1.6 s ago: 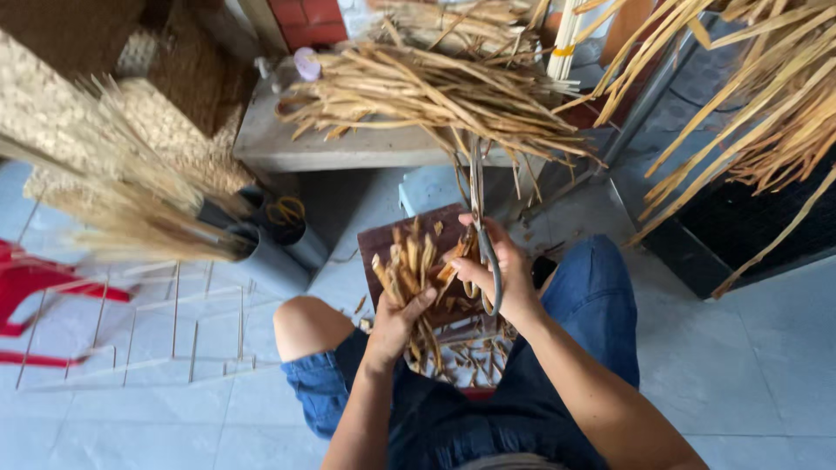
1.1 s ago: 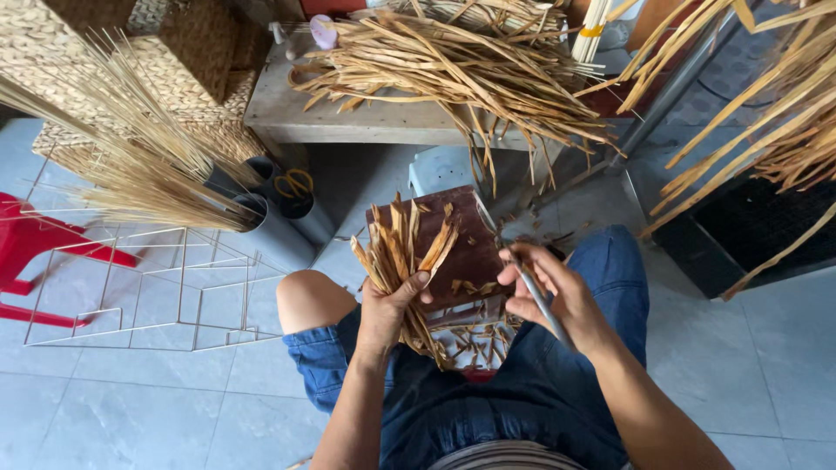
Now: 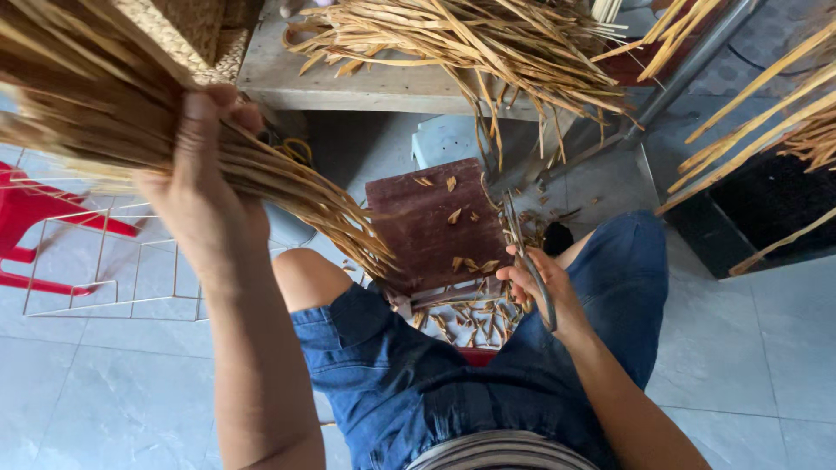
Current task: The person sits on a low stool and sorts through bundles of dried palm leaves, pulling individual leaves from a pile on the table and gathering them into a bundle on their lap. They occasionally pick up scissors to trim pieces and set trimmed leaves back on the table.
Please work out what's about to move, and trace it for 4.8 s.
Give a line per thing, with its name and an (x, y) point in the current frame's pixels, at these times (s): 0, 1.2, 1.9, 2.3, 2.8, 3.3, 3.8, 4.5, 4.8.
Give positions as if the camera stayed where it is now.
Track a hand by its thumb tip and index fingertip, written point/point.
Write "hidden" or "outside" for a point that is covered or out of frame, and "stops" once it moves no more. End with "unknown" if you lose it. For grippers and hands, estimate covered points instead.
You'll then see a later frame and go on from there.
large metal scissors: (520, 248) (461, 267) (451, 220) (451, 224) (501, 252) (403, 246) (484, 223) (488, 255) (481, 228)
bundle of trimmed dried leaves: (209, 144) (260, 167) (297, 184) (315, 188) (338, 183) (324, 167) (304, 166) (346, 189) (348, 180)
dark red wooden stool: (438, 228) (438, 228) (438, 228) (438, 228) (438, 228) (438, 228) (438, 228) (432, 225) (427, 201)
left hand: (197, 95)/(200, 89) (199, 157)/(202, 151) (218, 167)/(230, 164) (236, 168)/(248, 167) (257, 156)/(268, 153) (232, 166)/(245, 160) (219, 170)/(231, 163) (296, 157)/(302, 161) (297, 150)/(304, 154)
right hand: (514, 269)/(509, 249) (460, 286)/(463, 256) (442, 209)/(458, 191) (444, 238)/(455, 205) (502, 264)/(497, 240) (405, 258)/(397, 239) (484, 217)/(484, 213) (474, 233)/(477, 235) (464, 189)/(457, 196)

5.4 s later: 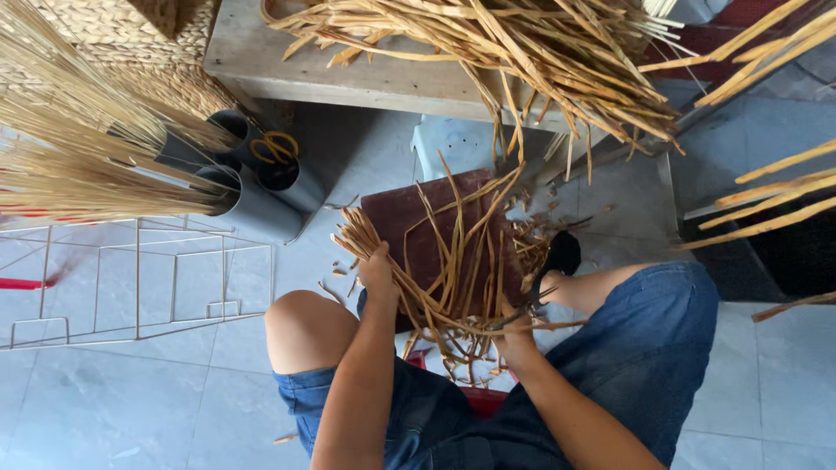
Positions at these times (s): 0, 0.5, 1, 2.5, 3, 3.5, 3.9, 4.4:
large metal scissors: (529, 300) (529, 277) (680, 235) (545, 116) (549, 157) (465, 265) (467, 258) (433, 186)
bundle of trimmed dried leaves: (405, 285) (410, 240) (353, 244) (521, 116) (524, 159) (420, 223) (383, 234) (408, 254)
dark red wooden stool: (441, 248) (452, 207) (454, 195) stops
left hand: (383, 228)/(379, 226) (386, 179)/(383, 174) (291, 214)/(298, 215) (478, 217)/(470, 224) (495, 299)/(489, 306) (432, 245)/(443, 176) (410, 241)/(416, 220) (438, 273)/(433, 231)
right hand: (495, 278)/(484, 271) (509, 247)/(498, 248) (642, 230)/(665, 217) (516, 124)/(513, 129) (518, 170)/(514, 170) (438, 280)/(439, 239) (464, 294)/(461, 235) (452, 230)/(421, 154)

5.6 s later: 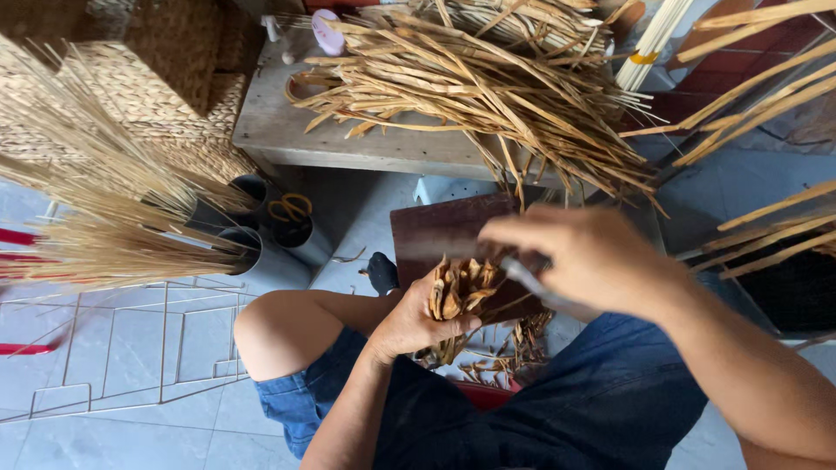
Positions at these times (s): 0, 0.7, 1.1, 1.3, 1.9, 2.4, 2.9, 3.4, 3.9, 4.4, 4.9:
large metal scissors: (494, 255) (489, 263) (503, 237) (518, 229) (689, 229) (583, 249) (528, 235) (453, 145) (465, 150) stops
bundle of trimmed dried leaves: (457, 294) (466, 296) (463, 261) (493, 249) (473, 232) (471, 266) (422, 231) (382, 200) (403, 213) (311, 199) (400, 219)
single dried leaf strip: hidden hidden hidden hidden hidden hidden hidden hidden hidden (641, 198) (467, 243)
left hand: (480, 326)/(483, 278) (482, 316)/(481, 277) (479, 282)/(464, 220) (497, 287)/(463, 199) (357, 237)/(372, 208) (438, 298)/(428, 237) (442, 245)/(439, 230) (398, 208)/(413, 208) (421, 226)/(428, 225) (347, 209)/(349, 208) (402, 234)/(395, 220)
right hand: (519, 263)/(487, 234) (535, 279)/(499, 244) (481, 295)/(498, 215) (479, 281)/(509, 217) (655, 217)/(645, 211) (553, 243)/(559, 242) (509, 250)/(521, 231) (448, 167)/(449, 139) (440, 207)/(440, 200) (663, 182)/(652, 188) (462, 242)/(470, 222)

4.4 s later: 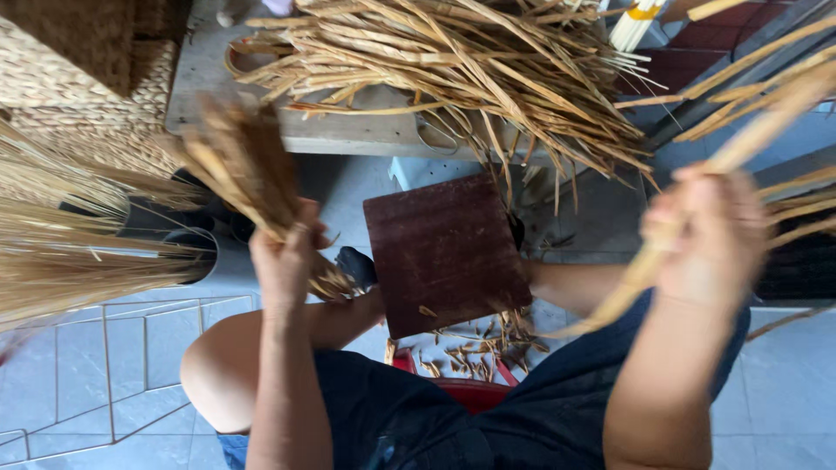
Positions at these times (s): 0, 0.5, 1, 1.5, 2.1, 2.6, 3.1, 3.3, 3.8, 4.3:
bundle of trimmed dried leaves: (268, 202) (376, 218) (416, 249) (422, 253) (431, 234) stops
single dried leaf strip: (679, 222) (454, 242) stops
small handful of dried leaves: hidden hidden hidden hidden hidden hidden (472, 34) (478, 36) (408, 139) (432, 191)
left hand: (313, 212)/(316, 209) (379, 235)/(370, 219) (450, 235)/(452, 233) (466, 260)/(463, 232) (454, 243)/(456, 210) (443, 150)/(443, 137) (430, 131)/(434, 126) (440, 121)/(447, 123) (384, 77)/(390, 58) (451, 214)/(468, 198)
right hand: (683, 177)/(669, 183) (446, 233)/(454, 210) (464, 296)/(470, 279) (501, 266)/(504, 258) (493, 189)/(495, 173) (425, 96)/(452, 18) (467, 44)/(480, 27) (480, 48)/(488, 36) (449, 207)/(449, 142) (549, 220)/(549, 172)

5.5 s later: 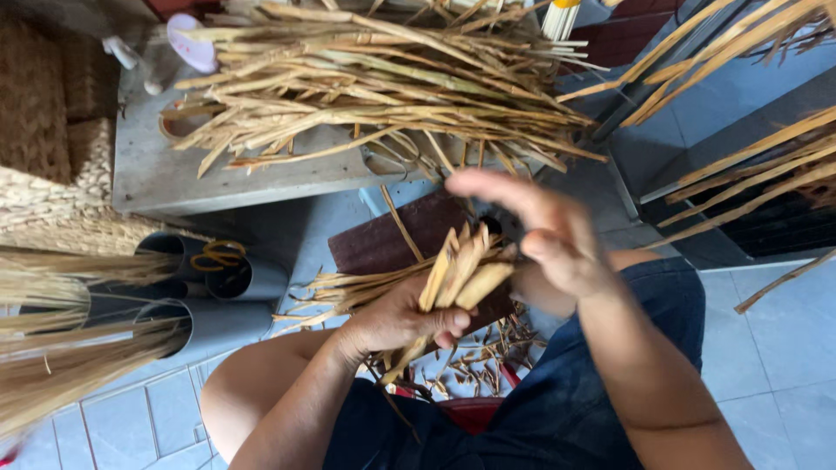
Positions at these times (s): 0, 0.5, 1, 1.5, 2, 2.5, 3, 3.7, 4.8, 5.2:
small handful of dried leaves: (444, 290) (436, 300) (372, 226) (396, 267) (382, 274) (393, 268) (387, 264) (400, 266) stops
handful of dried leaves: hidden hidden hidden hidden hidden hidden hidden (405, 60) (363, 185) (379, 228)
left hand: (464, 320)/(469, 304) (466, 328)/(473, 293) (266, 277)/(251, 266) (298, 280)/(288, 251) (416, 272)/(419, 242) (418, 302)/(417, 236) (419, 278)/(417, 226) (411, 277)/(407, 232) (333, 165)/(359, 125) (403, 219)/(402, 196)
right hand: (502, 261)/(455, 190) (490, 240)/(475, 239) (508, 228)/(521, 210) (470, 261)/(464, 233) (474, 291)/(466, 241) (467, 292)/(458, 230) (446, 206)/(441, 181) (385, 81)/(403, 39) (431, 255)/(427, 197) (433, 356)/(415, 307)

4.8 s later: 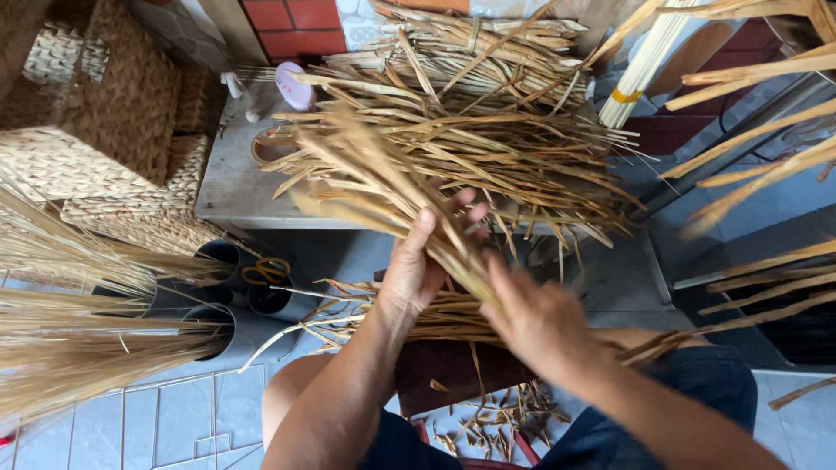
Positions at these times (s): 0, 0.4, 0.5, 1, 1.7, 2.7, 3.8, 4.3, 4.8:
handful of dried leaves: (438, 235) (443, 275) (457, 286) (495, 329) (487, 333) (439, 277) (422, 317) (412, 313) (410, 309)
left hand: (424, 216)/(443, 183) (468, 271)/(467, 250) (481, 309)/(486, 280) (519, 377)/(533, 334) (519, 359)/(521, 336) (353, 288)/(362, 250) (458, 340)/(473, 291) (466, 346)/(478, 291) (464, 312)/(465, 284)
right hand: (485, 308)/(491, 254) (469, 409)/(457, 356) (512, 347)/(503, 300) (640, 284)/(558, 204) (542, 336)/(514, 246) (567, 312)/(577, 290) (506, 366)/(504, 291) (503, 361)/(494, 292) (429, 223)/(440, 149)

